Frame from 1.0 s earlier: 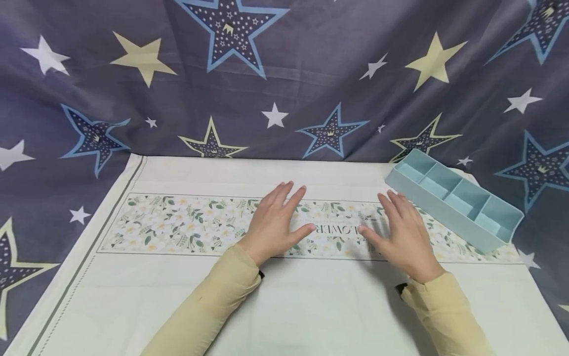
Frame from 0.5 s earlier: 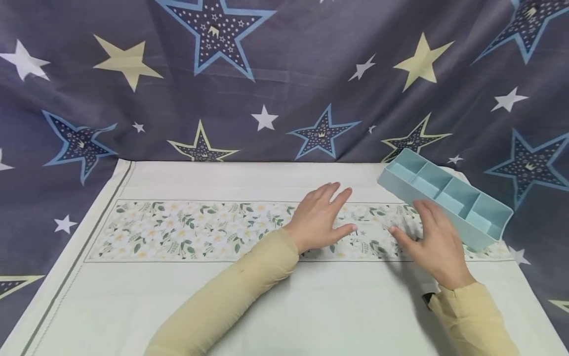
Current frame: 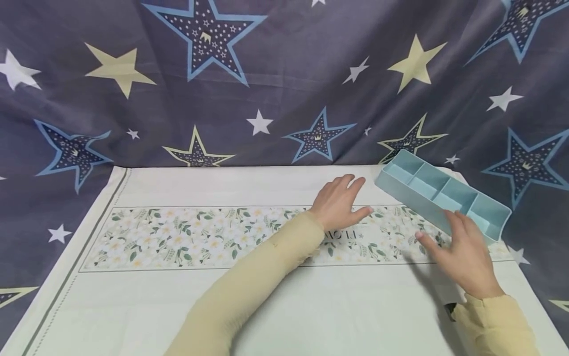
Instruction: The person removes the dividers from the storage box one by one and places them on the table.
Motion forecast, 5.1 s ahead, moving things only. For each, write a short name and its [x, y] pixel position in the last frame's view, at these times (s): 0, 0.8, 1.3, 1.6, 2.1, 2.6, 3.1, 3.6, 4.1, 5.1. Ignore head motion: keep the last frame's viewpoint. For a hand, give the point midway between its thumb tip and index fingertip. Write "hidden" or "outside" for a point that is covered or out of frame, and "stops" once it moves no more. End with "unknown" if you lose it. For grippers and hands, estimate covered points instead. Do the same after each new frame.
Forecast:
light blue storage box: [442, 198] [442, 198] [444, 197] [445, 197] [444, 198] [441, 201] [439, 202] [437, 204] [430, 206] [416, 209]
light blue plastic divider: [468, 205] [468, 205] [468, 205] [468, 205] [467, 205] [465, 206] [464, 208] [460, 208] [454, 212] [440, 212]
left hand: [359, 193] [376, 174] [383, 170] [384, 168] [383, 173] [375, 179] [375, 181] [371, 184] [365, 190] [350, 198]
right hand: [425, 220] [491, 229] [488, 230] [484, 229] [484, 231] [488, 233] [488, 232] [487, 233] [484, 235] [472, 234]

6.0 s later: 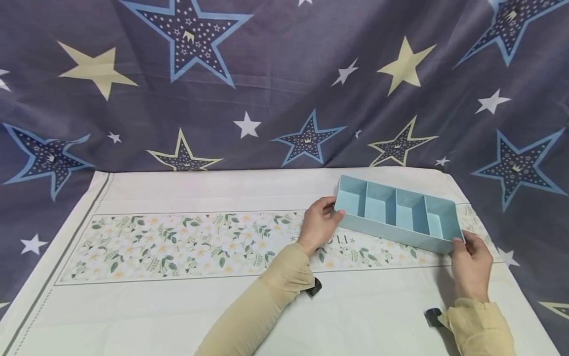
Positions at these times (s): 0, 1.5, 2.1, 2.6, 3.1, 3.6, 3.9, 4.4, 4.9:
light blue storage box: [398, 213] [380, 212] [369, 210] [358, 208] [349, 208] [345, 208] [343, 208] [339, 208] [334, 207]
light blue plastic divider: [421, 214] [403, 211] [391, 209] [379, 206] [373, 205] [369, 205] [367, 205] [362, 205] [358, 203]
left hand: [332, 204] [314, 204] [304, 205] [292, 206] [285, 207] [281, 208] [278, 209] [274, 210] [270, 211]
right hand: [452, 234] [433, 228] [422, 224] [410, 221] [403, 219] [398, 218] [396, 217] [391, 216] [386, 214]

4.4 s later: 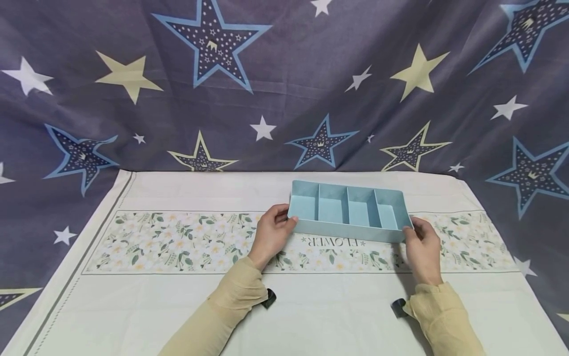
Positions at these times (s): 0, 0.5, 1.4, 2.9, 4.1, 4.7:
light blue storage box: [350, 211] [345, 210] [337, 208] [321, 208] [307, 207] [298, 208]
light blue plastic divider: [373, 208] [369, 206] [360, 204] [345, 203] [332, 202] [324, 202]
left hand: [287, 211] [282, 211] [273, 211] [256, 212] [242, 213] [233, 214]
right hand: [402, 220] [397, 218] [389, 215] [371, 212] [357, 211] [348, 210]

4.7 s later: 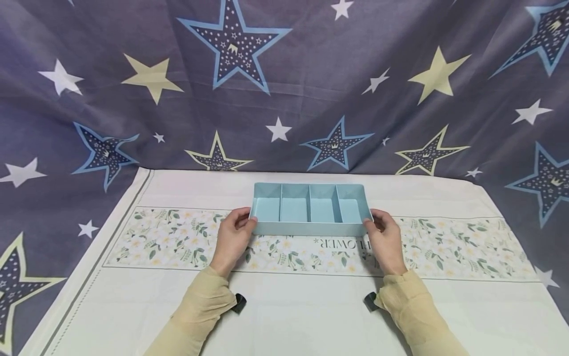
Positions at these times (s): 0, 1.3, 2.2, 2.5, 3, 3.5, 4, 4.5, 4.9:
right hand: [361, 213] [353, 213] [353, 213] [353, 213] [353, 213] [353, 213] [355, 209] [344, 207] [336, 201]

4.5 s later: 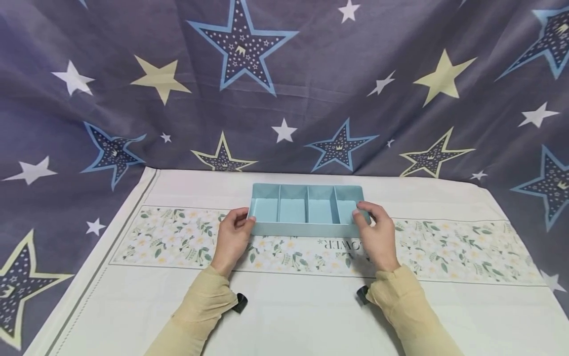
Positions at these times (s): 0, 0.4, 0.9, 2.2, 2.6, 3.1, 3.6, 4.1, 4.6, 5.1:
right hand: [348, 208] [341, 202] [333, 203] [328, 209] [330, 207] [330, 205] [331, 202] [334, 199] stops

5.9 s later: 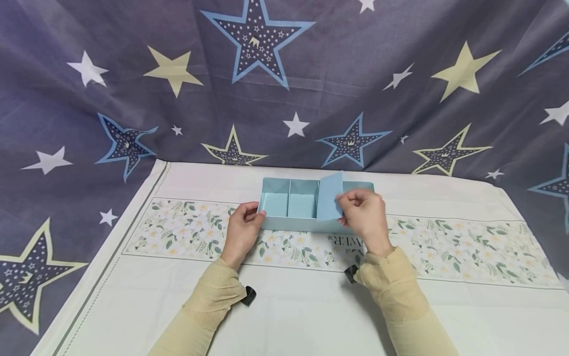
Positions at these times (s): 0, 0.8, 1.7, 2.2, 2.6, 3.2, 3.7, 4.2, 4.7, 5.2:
light blue plastic divider: [331, 196] [306, 211] [290, 240] [288, 251] [287, 258] [286, 262] [282, 264] stops
right hand: [331, 199] [308, 212] [295, 240] [292, 250] [290, 256] [291, 262] [290, 267] stops

